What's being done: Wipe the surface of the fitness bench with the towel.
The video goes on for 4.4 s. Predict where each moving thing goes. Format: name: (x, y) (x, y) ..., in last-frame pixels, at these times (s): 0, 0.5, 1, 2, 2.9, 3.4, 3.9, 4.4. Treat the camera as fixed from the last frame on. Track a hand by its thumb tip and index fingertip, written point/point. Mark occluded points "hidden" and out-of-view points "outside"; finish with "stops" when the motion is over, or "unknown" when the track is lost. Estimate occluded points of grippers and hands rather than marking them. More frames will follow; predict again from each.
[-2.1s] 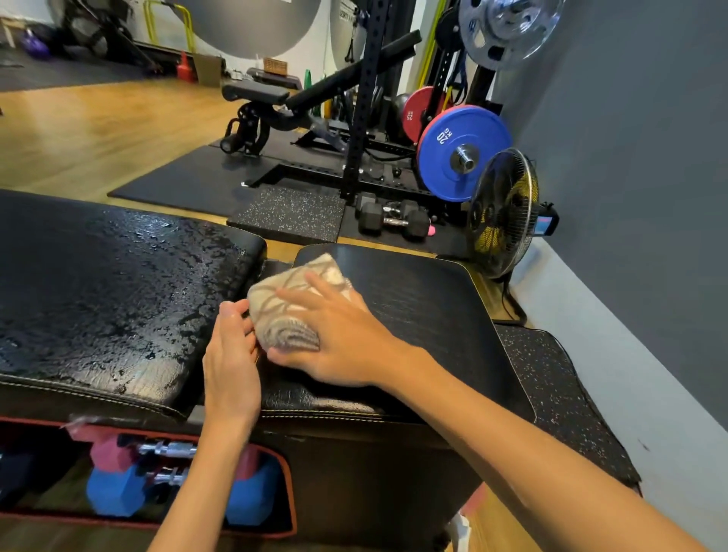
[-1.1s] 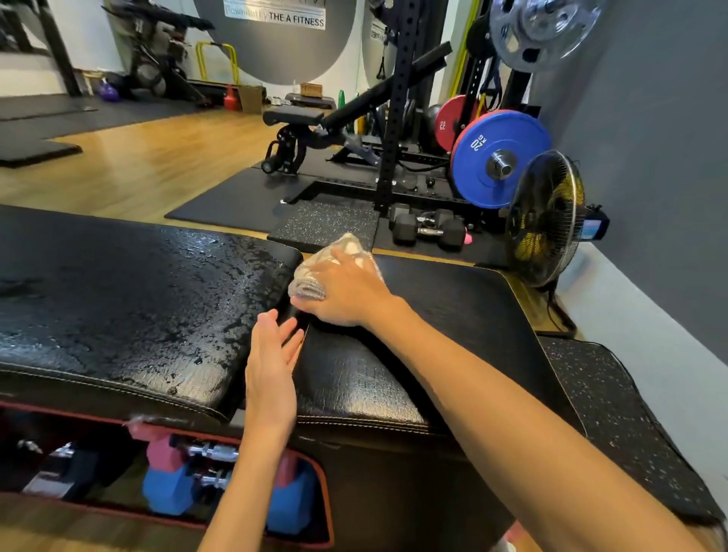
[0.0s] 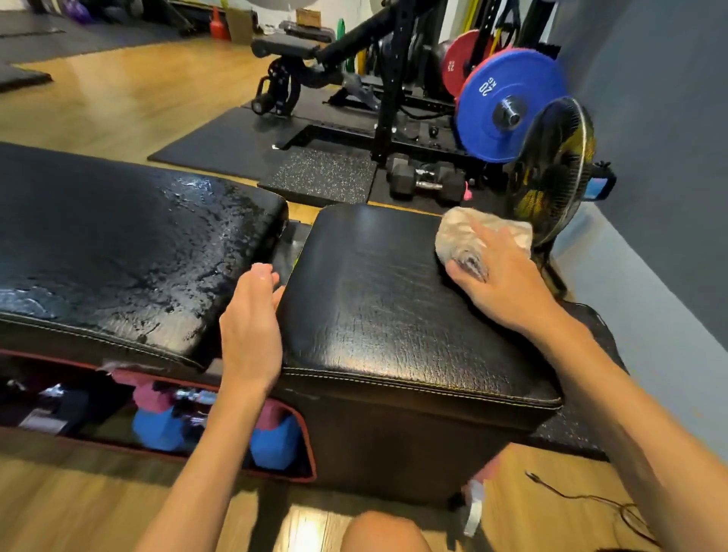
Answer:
beige diamond-patterned towel: (481, 241) (369, 303) (448, 136) (418, 231) (461, 295) (449, 259) (451, 243) (361, 251)
left hand: (259, 267)/(284, 265) (310, 279)/(317, 272) (295, 274)/(304, 258) (271, 277)/(296, 271) (231, 276)/(252, 254) (238, 275)/(269, 263) (242, 277)/(275, 266) (228, 275)/(245, 268)
right hand: (444, 263)/(465, 230) (373, 242)/(411, 229) (477, 76)/(488, 36) (358, 218)/(387, 198) (404, 294)/(406, 251) (394, 256)/(394, 225) (403, 231)/(406, 209) (289, 257)/(297, 234)

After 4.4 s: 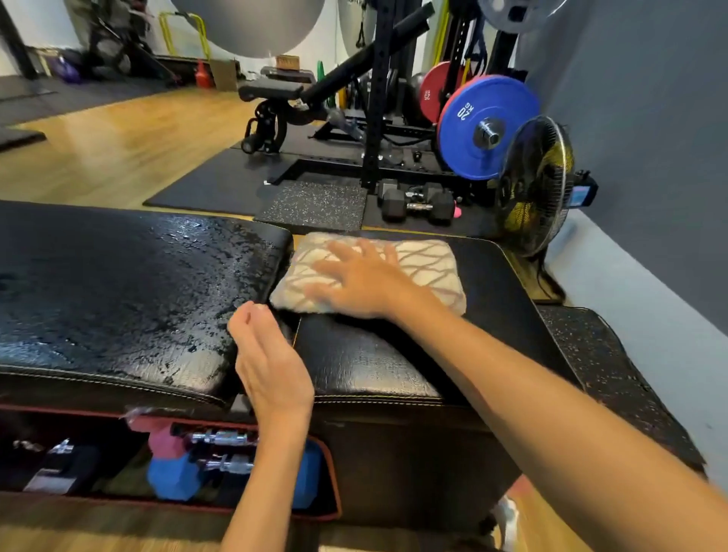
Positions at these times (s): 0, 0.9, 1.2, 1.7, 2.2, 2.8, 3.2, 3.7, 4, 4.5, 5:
beige diamond-patterned towel: (373, 277) (465, 308) (467, 308) (468, 312) (407, 262) (441, 355) (471, 246) (436, 316) (442, 322) (435, 320) (468, 186)
left hand: (253, 311)/(265, 303) (278, 302)/(301, 310) (280, 304)/(293, 300) (258, 300)/(282, 301) (251, 306)/(276, 302) (228, 309)/(266, 308) (243, 309)/(279, 310) (266, 306)/(285, 305) (338, 281)/(316, 258) (378, 297)/(365, 265) (446, 172)/(444, 134)
right hand: (306, 288)/(309, 265) (409, 313)/(404, 275) (410, 311)/(404, 271) (408, 320)/(400, 277) (350, 266)/(352, 237) (379, 384)/(367, 317) (424, 238)/(429, 222) (375, 335)/(368, 282) (471, 278)/(475, 242) (488, 297)/(476, 271) (566, 172)/(586, 101)

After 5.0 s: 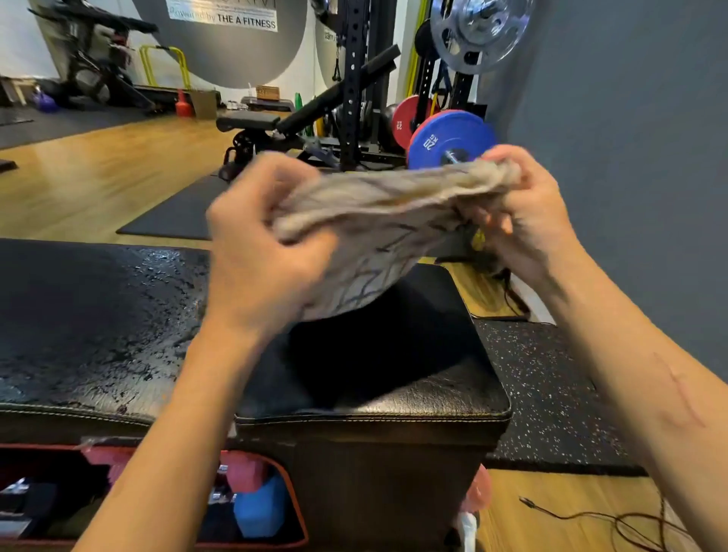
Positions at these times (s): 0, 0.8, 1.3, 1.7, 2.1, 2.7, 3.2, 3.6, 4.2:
beige diamond-patterned towel: (381, 228) (369, 333) (362, 350) (366, 330) (363, 298) (373, 333) (370, 294) (365, 316) (360, 389)
left hand: (349, 221)/(340, 193) (363, 291)/(359, 270) (352, 314)/(343, 284) (360, 293)/(346, 270) (359, 271)/(347, 253) (372, 296)/(352, 271) (372, 260)/(352, 248) (363, 288)/(347, 268) (272, 422)/(293, 362)
right hand: (473, 212)/(476, 157) (372, 299)/(382, 279) (360, 320)/(367, 291) (370, 293)/(369, 273) (369, 269)/(371, 254) (383, 295)/(382, 274) (382, 261)/(382, 254) (372, 287)/(377, 266) (484, 441)/(433, 386)

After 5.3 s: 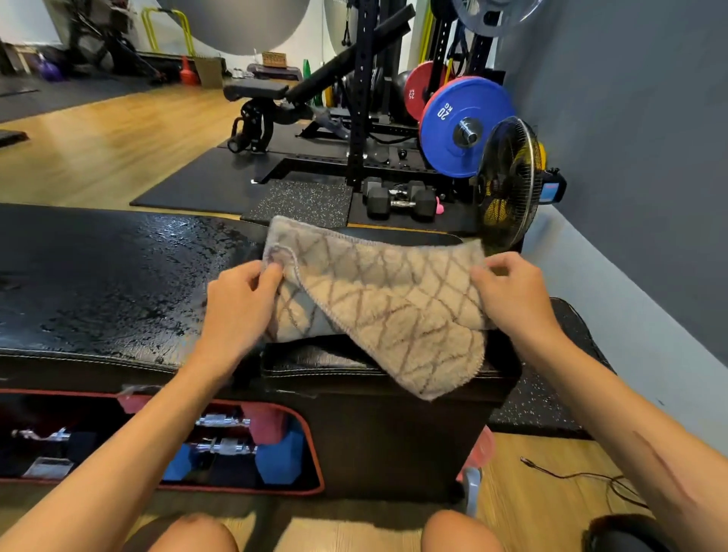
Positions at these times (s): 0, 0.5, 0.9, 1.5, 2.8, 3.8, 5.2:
beige diamond-patterned towel: (381, 296) (386, 312) (371, 331) (390, 117) (406, 321) (379, 311) (403, 317)
left hand: (280, 260)/(268, 298) (286, 227)/(305, 251) (314, 248)/(303, 290) outside (313, 290)/(323, 268) (322, 227)/(328, 238) (323, 229)/(313, 235)
right hand: (473, 262)/(474, 268) (448, 289)/(460, 276) (444, 284)/(453, 294) outside (515, 214)/(521, 253) (467, 281)/(479, 291) (466, 250)/(472, 237)

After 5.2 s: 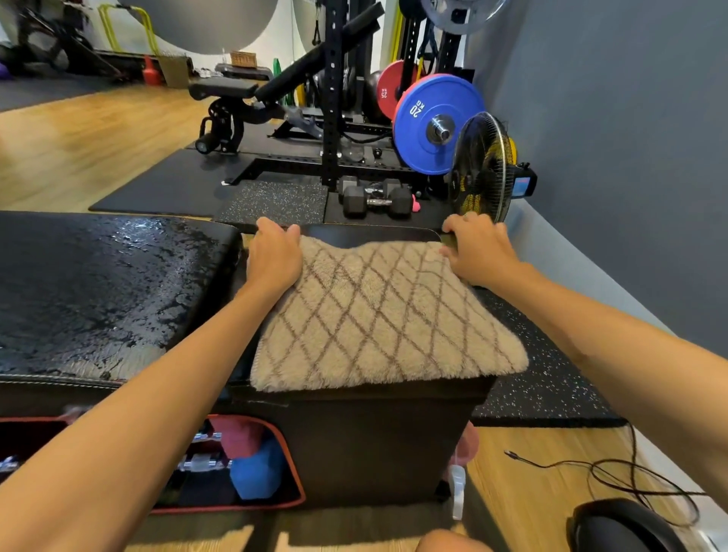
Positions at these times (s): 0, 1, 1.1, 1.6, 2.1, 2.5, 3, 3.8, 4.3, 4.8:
beige diamond-patterned towel: (381, 315) (365, 285) (365, 284) (369, 255) (367, 273) (373, 274) (350, 283) (354, 301) (406, 251) (264, 255)
left hand: (292, 225)/(282, 233) (278, 251)/(278, 253) (273, 244)/(275, 257) (274, 202)/(263, 238) (296, 225)/(268, 216) (359, 255)/(352, 252) (310, 238)/(327, 246) (276, 284)/(280, 287) (245, 273)/(260, 284) outside/(23, 274)
right hand: (442, 243)/(448, 230) (447, 278)/(449, 284) (446, 269)/(452, 282) (457, 209)/(478, 248) (434, 239)/(462, 255) (429, 251)/(454, 254) (317, 240)/(333, 224) (303, 310)/(328, 269) (363, 252)/(387, 241) (251, 257)/(255, 244)

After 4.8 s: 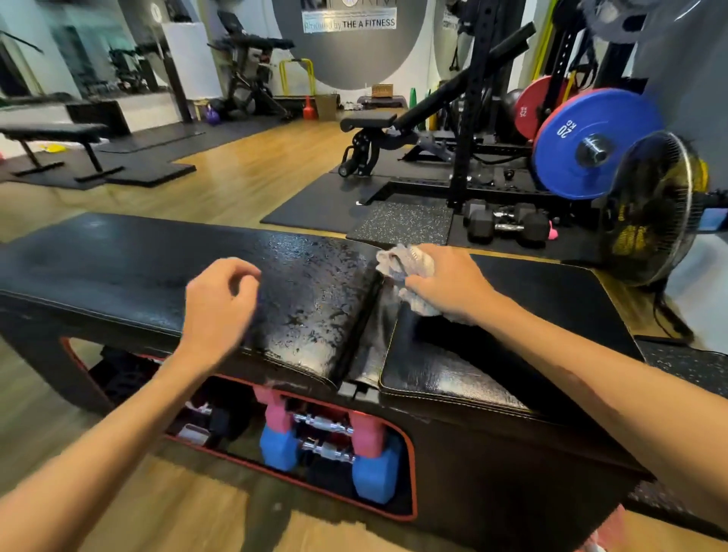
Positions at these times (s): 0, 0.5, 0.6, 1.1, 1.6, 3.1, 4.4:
beige diamond-patterned towel: (415, 278) (346, 257) (338, 268) (298, 309) (320, 257) (296, 266) (296, 241)
left hand: (246, 280)/(260, 276) (197, 287)/(195, 283) (203, 286)/(202, 273) (205, 292)/(213, 273) (208, 289)/(215, 278) (216, 312)/(227, 290) (150, 292)/(167, 277)
right hand: (406, 279)/(407, 267) (322, 258)/(339, 259) (325, 273)/(337, 273) (282, 307)/(313, 282) (299, 252)/(326, 247) (264, 263)/(292, 246) (261, 239)/(289, 227)

